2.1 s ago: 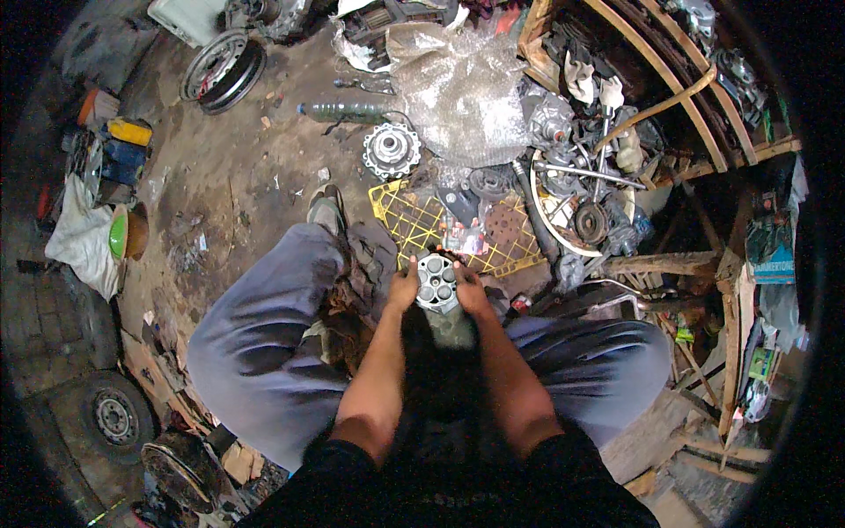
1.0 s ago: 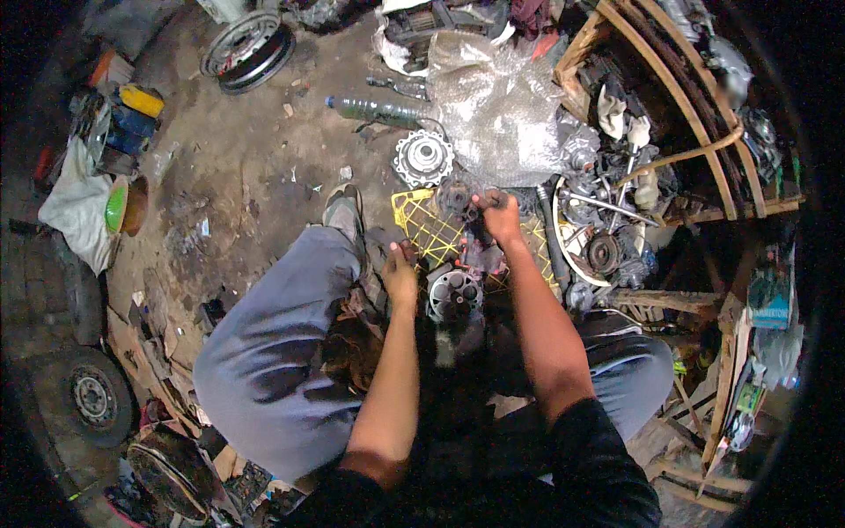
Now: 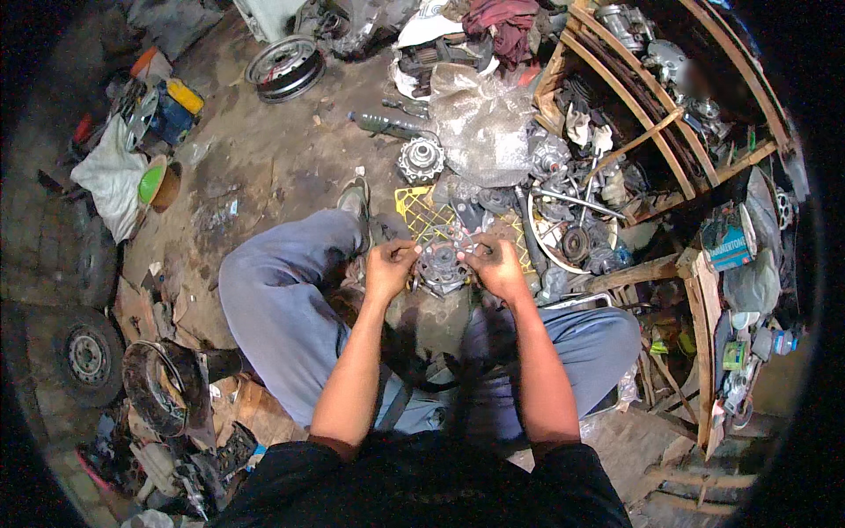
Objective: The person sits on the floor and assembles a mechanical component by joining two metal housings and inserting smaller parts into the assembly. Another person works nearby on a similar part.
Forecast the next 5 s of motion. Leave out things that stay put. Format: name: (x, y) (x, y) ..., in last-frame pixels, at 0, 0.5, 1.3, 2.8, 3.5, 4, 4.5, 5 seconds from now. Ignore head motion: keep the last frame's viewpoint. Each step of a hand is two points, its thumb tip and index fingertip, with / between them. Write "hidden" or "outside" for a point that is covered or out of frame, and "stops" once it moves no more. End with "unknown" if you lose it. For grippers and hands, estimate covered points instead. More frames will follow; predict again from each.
left hand: (420, 251)/(414, 244) (430, 264)/(423, 256) (427, 270)/(417, 266) (419, 271)/(414, 269) (422, 259)/(420, 259) (416, 268)/(416, 259) (418, 268)/(420, 258) (412, 247)/(421, 244)
right hand: (463, 257)/(470, 246) (459, 264)/(465, 253) (452, 272)/(470, 257) (452, 269)/(459, 252) (450, 271)/(460, 260) (452, 270)/(463, 260) (455, 267)/(459, 257) (463, 250)/(459, 244)

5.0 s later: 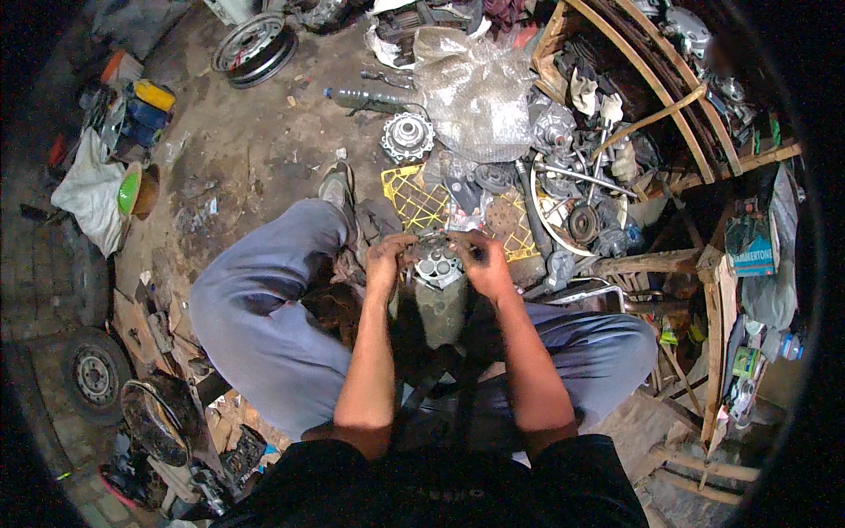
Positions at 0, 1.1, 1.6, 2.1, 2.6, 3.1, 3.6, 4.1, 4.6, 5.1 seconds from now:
left hand: (400, 241)/(411, 238) (422, 273)/(420, 272) (432, 277)/(432, 280) (426, 278)/(429, 278) (426, 276)/(429, 279) (425, 277)/(427, 281) (426, 276)/(428, 281) (421, 266)/(420, 272) stops
right hand: (458, 244)/(453, 237) (453, 248)/(458, 244) (449, 245)/(457, 242) (452, 249)/(460, 242) (454, 251)/(459, 245) (464, 262)/(464, 248) (461, 259)/(460, 246) (462, 258)/(462, 249) stops

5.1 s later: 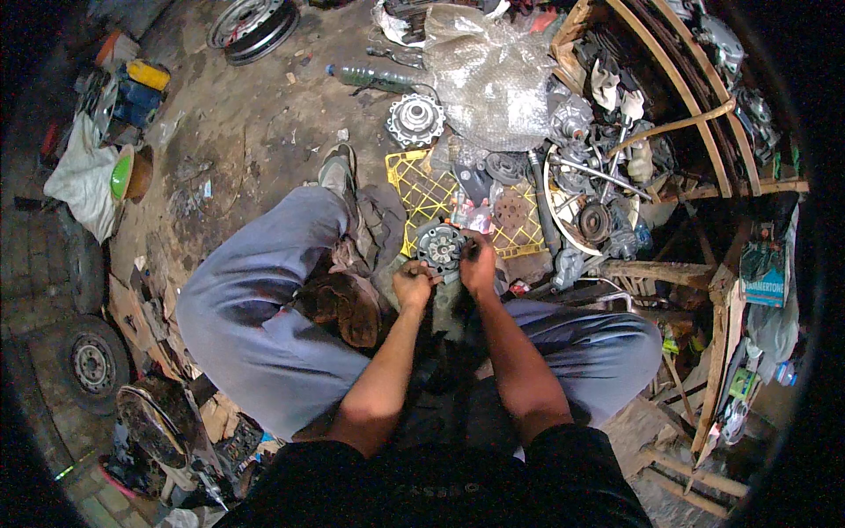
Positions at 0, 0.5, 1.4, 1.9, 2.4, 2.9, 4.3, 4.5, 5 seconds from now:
rusty round perforated plate: (510, 209) (510, 209) (510, 209) (510, 209) (510, 209) (510, 209) (533, 217) (535, 176) (555, 211)
left hand: (425, 264)/(425, 266) (424, 263)/(425, 267) (424, 251)/(416, 257) (421, 253)/(416, 254) (439, 231)/(425, 224) (441, 228)/(428, 222) (422, 200)/(414, 200) (432, 187)/(423, 180) (519, 205)/(505, 184)
right hand: (468, 244)/(465, 232) (465, 244)/(465, 234) (463, 240)/(468, 239) (464, 243)/(465, 245) (466, 257)/(464, 255) (470, 248)/(472, 249) (547, 219)/(545, 217) (550, 190)/(546, 185) (571, 235)/(583, 196)

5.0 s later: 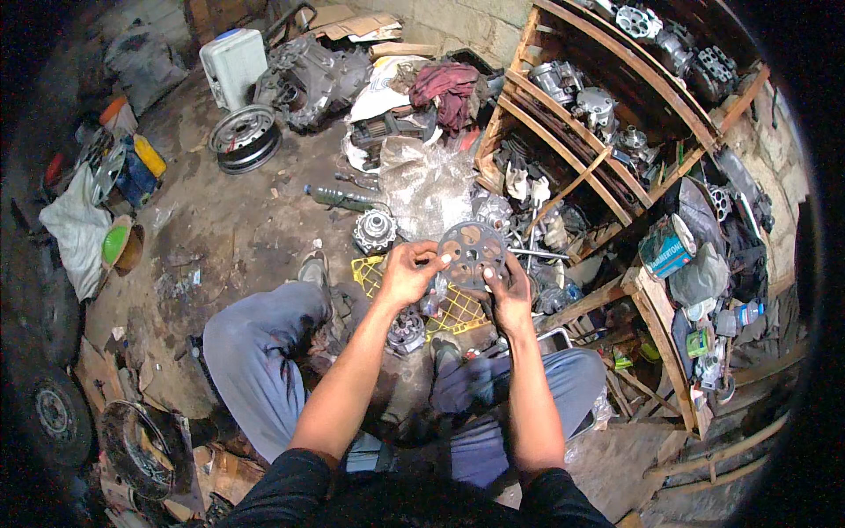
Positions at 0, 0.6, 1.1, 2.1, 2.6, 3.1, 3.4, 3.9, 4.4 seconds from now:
rusty round perforated plate: (471, 256) (416, 297) (406, 318) (400, 322) (398, 322) (397, 323) (399, 324) (399, 301) (403, 312)
left hand: (448, 259)/(439, 251) (392, 291)/(393, 308) (391, 314)/(387, 304) (388, 334)/(383, 315) (387, 336)/(380, 323) (388, 338)/(378, 323) (388, 336)/(380, 323) (379, 295)/(383, 304) (391, 317)/(383, 304)
right hand: (485, 268)/(490, 246) (433, 303)/(438, 292) (414, 333)/(421, 305) (411, 349)/(416, 317) (411, 349)/(414, 316) (413, 349)/(418, 313) (409, 344)/(418, 315) (421, 313)/(420, 304) (420, 322)/(422, 304)

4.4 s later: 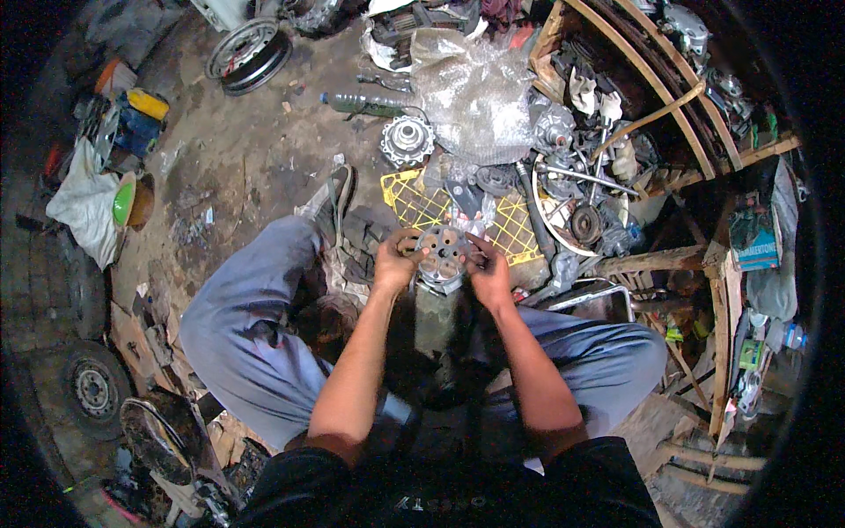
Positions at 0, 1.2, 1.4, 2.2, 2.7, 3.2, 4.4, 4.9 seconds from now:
left hand: (428, 253)/(419, 236) (421, 265)/(416, 253) (418, 265)/(414, 254) (421, 266)/(416, 259) (414, 265)/(415, 264) (419, 263)/(417, 267) (420, 270)/(417, 275) (418, 269)/(416, 274)
right hand: (464, 261)/(467, 238) (439, 293)/(462, 241) (437, 295)/(460, 244) (445, 293)/(462, 242) (449, 293)/(460, 240) (442, 294)/(462, 239) (454, 285)/(454, 235) (441, 288)/(454, 238)

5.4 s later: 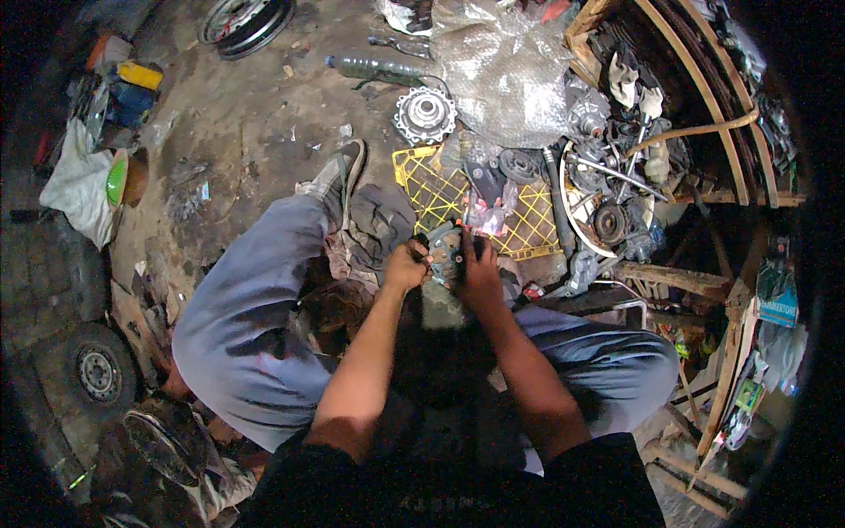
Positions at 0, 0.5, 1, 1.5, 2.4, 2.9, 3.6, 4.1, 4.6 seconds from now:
left hand: (432, 259)/(425, 259) (434, 216)/(416, 231) (433, 220)/(424, 237) (431, 235)/(421, 240) (442, 219)/(433, 230) (442, 213)/(428, 232) (428, 229)/(421, 234) (434, 219)/(418, 227) (450, 227)/(424, 220)
right hand: (457, 278)/(471, 229) (471, 222)/(469, 222) (473, 219)/(474, 223) (468, 237)/(473, 239) (471, 213)/(474, 225) (471, 212)/(478, 223) (477, 226)/(474, 237) (475, 223)/(475, 233) (461, 243)/(468, 232)

